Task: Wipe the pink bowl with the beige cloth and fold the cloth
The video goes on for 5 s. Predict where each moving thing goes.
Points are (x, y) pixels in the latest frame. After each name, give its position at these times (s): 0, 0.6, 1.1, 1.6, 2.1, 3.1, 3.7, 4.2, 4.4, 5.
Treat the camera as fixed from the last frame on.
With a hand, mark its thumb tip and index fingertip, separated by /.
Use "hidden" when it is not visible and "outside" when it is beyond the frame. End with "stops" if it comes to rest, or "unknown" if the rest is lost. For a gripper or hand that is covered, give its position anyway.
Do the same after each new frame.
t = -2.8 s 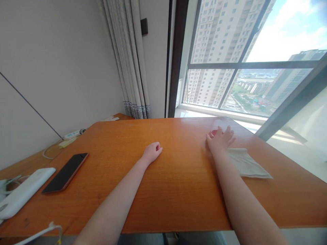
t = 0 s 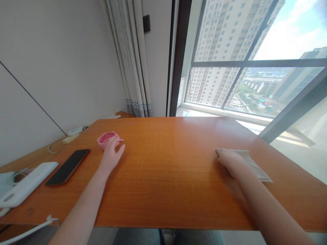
beige cloth: (244, 163) (143, 159) (139, 160) (98, 166) (93, 167) stops
pink faceted bowl: (108, 141) (108, 141) (108, 141) (108, 141) (108, 141) (108, 141) (108, 141) (110, 139) (109, 140) (164, 138)
left hand: (124, 145)/(123, 142) (134, 160)/(131, 154) (135, 167)/(139, 158) (89, 173)/(96, 166) (156, 151)/(158, 150) (171, 145)/(171, 146) (168, 142)/(171, 143) (115, 137)/(111, 138) (119, 139)/(115, 141) (169, 147)/(166, 147)
right hand: (218, 157)/(218, 155) (150, 151)/(148, 153) (168, 150)/(165, 151) (168, 150)/(165, 152) (170, 147)/(166, 144) (171, 142)/(168, 144) (171, 142)/(167, 144) (170, 143)/(166, 144) (171, 143)/(167, 144) (176, 134)/(172, 133)

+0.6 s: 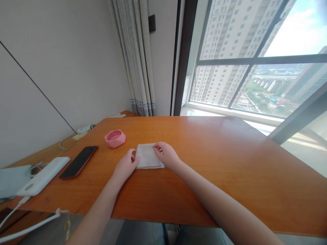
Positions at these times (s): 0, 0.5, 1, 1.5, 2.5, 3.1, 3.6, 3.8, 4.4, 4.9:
beige cloth: (149, 156) (145, 157) (106, 162) (102, 162) stops
pink faceted bowl: (115, 138) (115, 138) (115, 138) (115, 138) (115, 138) (115, 138) (116, 137) (115, 137) (168, 137) (169, 140)
left hand: (140, 157)/(136, 152) (140, 164)/(144, 155) (97, 168)/(103, 162) (161, 149)/(163, 148) (175, 144)/(175, 145) (172, 141)/(175, 142) (121, 135)/(117, 136) (125, 137)/(121, 138) (173, 145)/(171, 145) (169, 143)/(169, 135)
right hand: (154, 149)/(152, 151) (172, 148)/(169, 149) (172, 149)/(169, 150) (174, 146)/(170, 143) (176, 141)/(172, 143) (176, 141)/(172, 142) (175, 142)/(170, 143) (175, 142)/(171, 142) (180, 133)/(176, 132) (176, 137)/(174, 133)

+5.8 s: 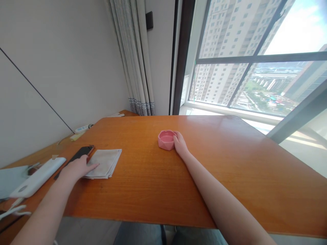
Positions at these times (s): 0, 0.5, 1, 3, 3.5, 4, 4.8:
beige cloth: (102, 163) (125, 141) (167, 132) (171, 140) stops
left hand: (97, 164)/(89, 162) (126, 142)/(127, 139) (162, 129)/(161, 126) (165, 138)/(161, 135) (163, 140)/(159, 138) unknown
right hand: (174, 136)/(172, 132) (158, 141)/(160, 132) (170, 130)/(166, 128) (169, 148)/(168, 147) stops

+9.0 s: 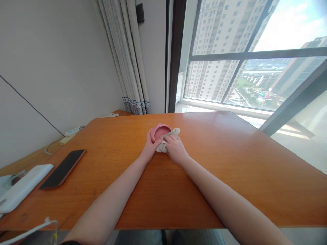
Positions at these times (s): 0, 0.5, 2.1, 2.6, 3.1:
beige cloth: (167, 141) (166, 141) (169, 136) (158, 143) (170, 138)
pink faceted bowl: (160, 133) (161, 134) (156, 138) (153, 134) (159, 137)
left hand: (160, 139)/(154, 129) (159, 136)/(150, 127) (151, 137)/(152, 134) (150, 134)/(152, 133) (158, 135)/(159, 133)
right hand: (164, 145)/(162, 145) (166, 145)/(164, 146) (167, 143)/(163, 130) (157, 151)/(149, 142) (166, 141)/(168, 129)

